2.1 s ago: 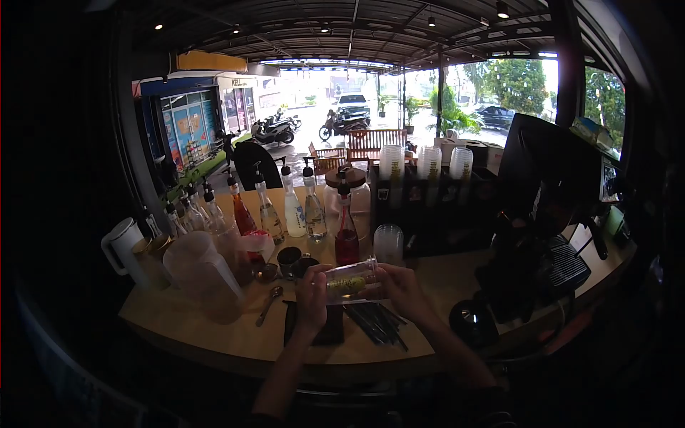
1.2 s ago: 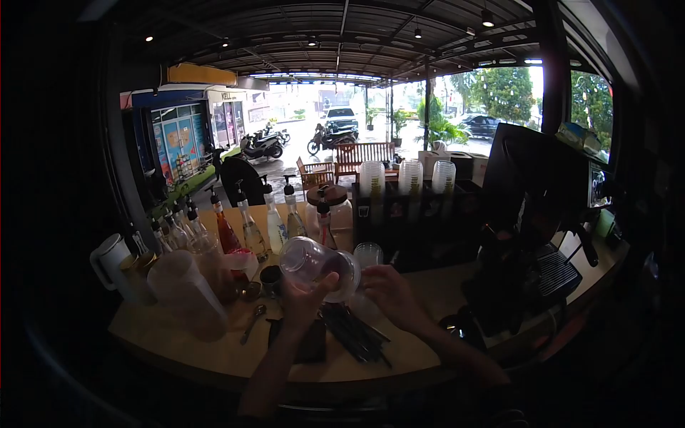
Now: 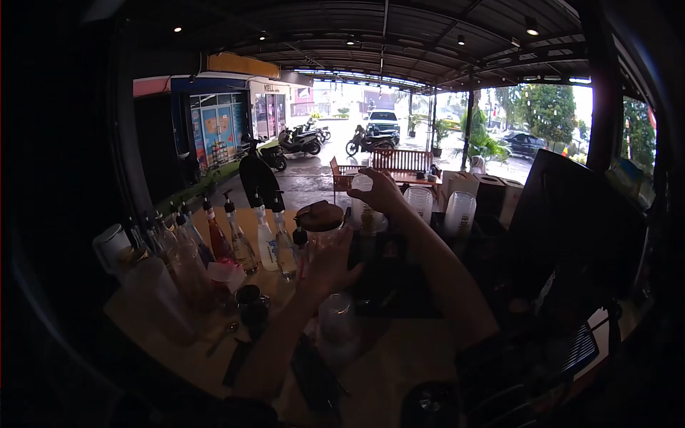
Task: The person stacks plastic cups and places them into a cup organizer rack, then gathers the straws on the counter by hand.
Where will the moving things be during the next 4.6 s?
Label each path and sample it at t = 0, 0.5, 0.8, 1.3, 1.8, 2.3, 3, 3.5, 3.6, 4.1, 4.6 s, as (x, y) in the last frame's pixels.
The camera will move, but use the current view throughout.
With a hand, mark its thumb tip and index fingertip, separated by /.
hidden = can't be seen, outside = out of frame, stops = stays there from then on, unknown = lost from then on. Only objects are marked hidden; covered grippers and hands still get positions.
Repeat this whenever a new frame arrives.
clear plastic cup with yellow logo: hidden hidden hidden (341, 313) (341, 304) (292, 312) (280, 321) (300, 321) (298, 325) (288, 323) (294, 336)
stack of clear plastic cups: (337, 322) (337, 322) (337, 322) (336, 325) (333, 336) (334, 345) stops
left hand: (361, 265)/(348, 227) (348, 257)/(337, 224) (325, 342)/(308, 303) (345, 355)/(321, 308) (344, 357)/(330, 314) (286, 339)/(264, 271) (256, 347)/(253, 302) (273, 354)/(257, 311) (285, 358)/(268, 315) (279, 358)/(258, 317) (289, 359)/(264, 317)
right hand: (346, 195)/(360, 170) (348, 206)/(364, 176) (336, 262)/(359, 225) (325, 352)/(357, 298) (326, 341)/(350, 304) (328, 336)/(322, 285) (319, 338)/(313, 330) (347, 328)/(350, 320) (340, 328)/(344, 321) (328, 337)/(321, 329) (333, 325)/(320, 322)

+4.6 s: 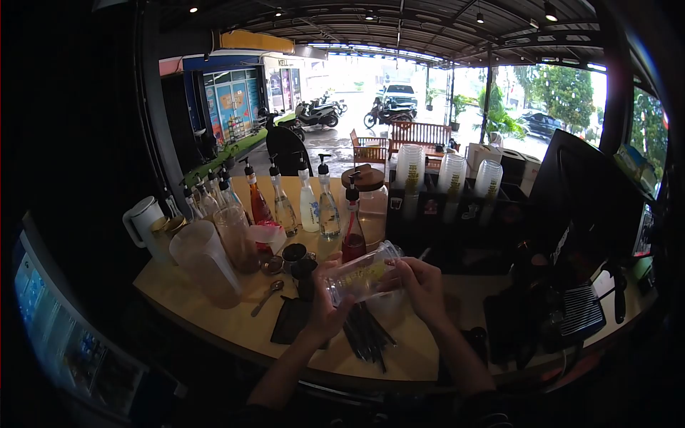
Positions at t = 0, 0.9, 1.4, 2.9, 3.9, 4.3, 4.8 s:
clear plastic cup with yellow logo: (362, 276) (367, 273) (366, 270) (456, 160) (452, 172) stops
stack of clear plastic cups: (390, 300) (390, 300) (390, 300) (390, 300) (390, 300) (390, 300) (385, 278)
left hand: (359, 296)/(334, 260) (359, 288)/(346, 259) (359, 278)/(342, 250) (438, 237)/(430, 192) (439, 231)/(436, 191) (369, 288)/(358, 248) (384, 311)/(370, 263)
right hand: (400, 261)/(386, 261) (404, 274)/(388, 270) (400, 278)/(387, 270) (443, 152)/(454, 127) (439, 168)/(457, 143) (400, 262)/(420, 223) (373, 304)/(408, 259)

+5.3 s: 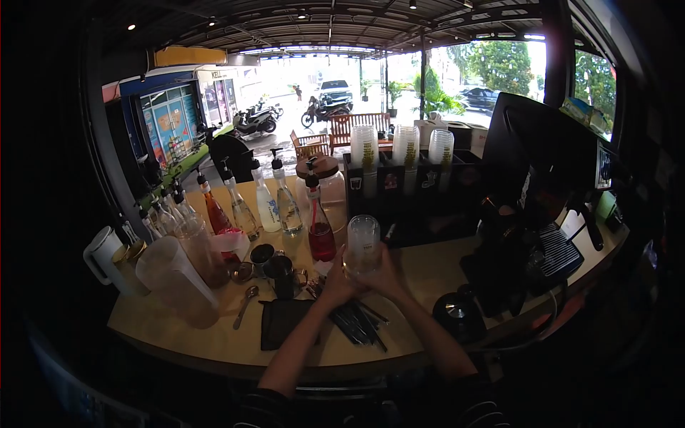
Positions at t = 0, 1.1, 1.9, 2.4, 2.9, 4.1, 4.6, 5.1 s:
clear plastic cup with yellow logo: (363, 241) (293, 266) (297, 271) (304, 268) (314, 258) (442, 136) (439, 144) (441, 144)
left hand: (370, 286)/(345, 245) (279, 280)/(272, 257) (270, 269)/(282, 262) (277, 263)/(292, 259) (326, 266)/(315, 248) (409, 205)/(394, 163) (413, 207)/(396, 163) (406, 195)/(394, 166)
right hand: (353, 278)/(372, 240) (332, 272)/(320, 268) (330, 273)/(319, 265) (336, 271)/(323, 262) (346, 288)/(331, 272) (431, 132)/(441, 110) (427, 145)/(440, 123) (423, 139)/(436, 123)

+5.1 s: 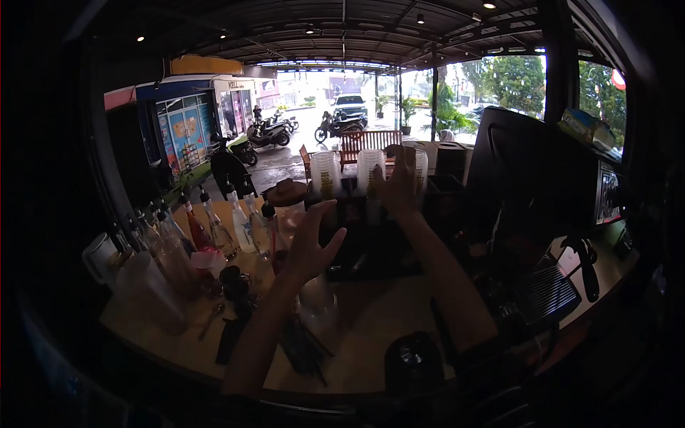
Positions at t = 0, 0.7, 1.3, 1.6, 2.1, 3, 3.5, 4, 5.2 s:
clear plastic cup with yellow logo: hidden (308, 285) (313, 283) (313, 278) (231, 292) (211, 324) (213, 329) (238, 301) (324, 171)
stack of clear plastic cups: (317, 300) (305, 295) (309, 294) (305, 305) (305, 300) (306, 289) stops
left hand: (344, 233)/(333, 202) (318, 329)/(294, 281) (318, 324)/(296, 280) (318, 322)/(295, 279) (208, 310)/(187, 241) (188, 308)/(196, 304) (193, 327)/(196, 309) (249, 317)/(230, 280) (324, 227)/(308, 195)
right hand: (378, 168)/(393, 149) (291, 318)/(319, 276) (294, 315)/(319, 286) (297, 312)/(322, 279) (265, 330)/(254, 272) (220, 313)/(218, 312) (232, 322)/(228, 311) (281, 329)/(289, 303) (309, 167)/(321, 140)

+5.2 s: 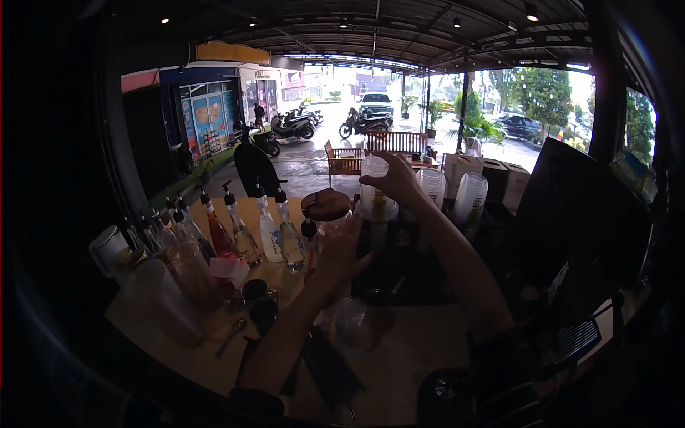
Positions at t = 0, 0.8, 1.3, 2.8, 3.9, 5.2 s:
clear plastic cup with yellow logo: hidden hidden (352, 321) (289, 355) (278, 372) (441, 164)
left hand: (373, 254)/(357, 215) (344, 306)/(331, 265) (333, 361)/(324, 325) (285, 374)/(272, 328) (263, 377)/(259, 341) (412, 258)/(404, 213)
right hand: (361, 183)/(375, 151) (354, 252)/(382, 206) (337, 355)/(379, 306) (314, 378)/(328, 341) (317, 381)/(303, 365) (423, 160)/(447, 122)

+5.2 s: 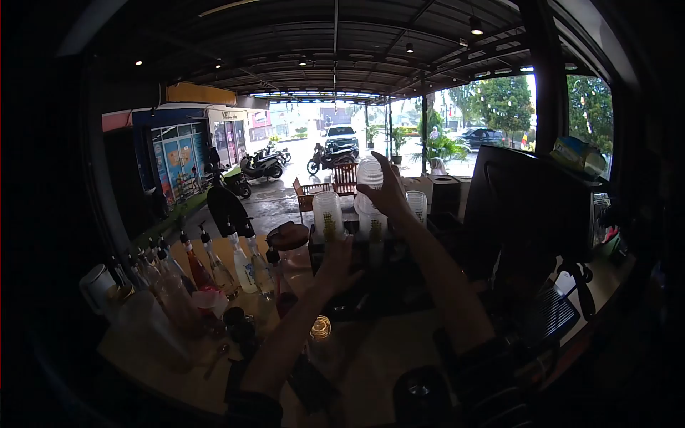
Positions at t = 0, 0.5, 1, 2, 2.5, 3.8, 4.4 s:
clear plastic cup with yellow logo: (370, 187) (371, 211) stops
clear plastic cup with yellow logo: hidden hidden hidden (337, 328) (358, 318) (346, 321) (306, 329)
stack of clear plastic cups: (321, 340) (321, 340) (321, 340) (333, 334) (348, 325) (341, 345) hidden
left hand: (363, 271)/(350, 234) (364, 280)/(353, 240) (358, 279)/(343, 243) (304, 345)/(297, 324) (343, 355)/(329, 321) (347, 357)/(327, 327) (285, 331)/(285, 313)
right hand: (357, 187)/(374, 152) (358, 209)/(372, 183) (359, 214)/(381, 183) (323, 350)/(335, 329) (339, 349)/(340, 331) (354, 343)/(369, 301) (321, 344)/(323, 309)

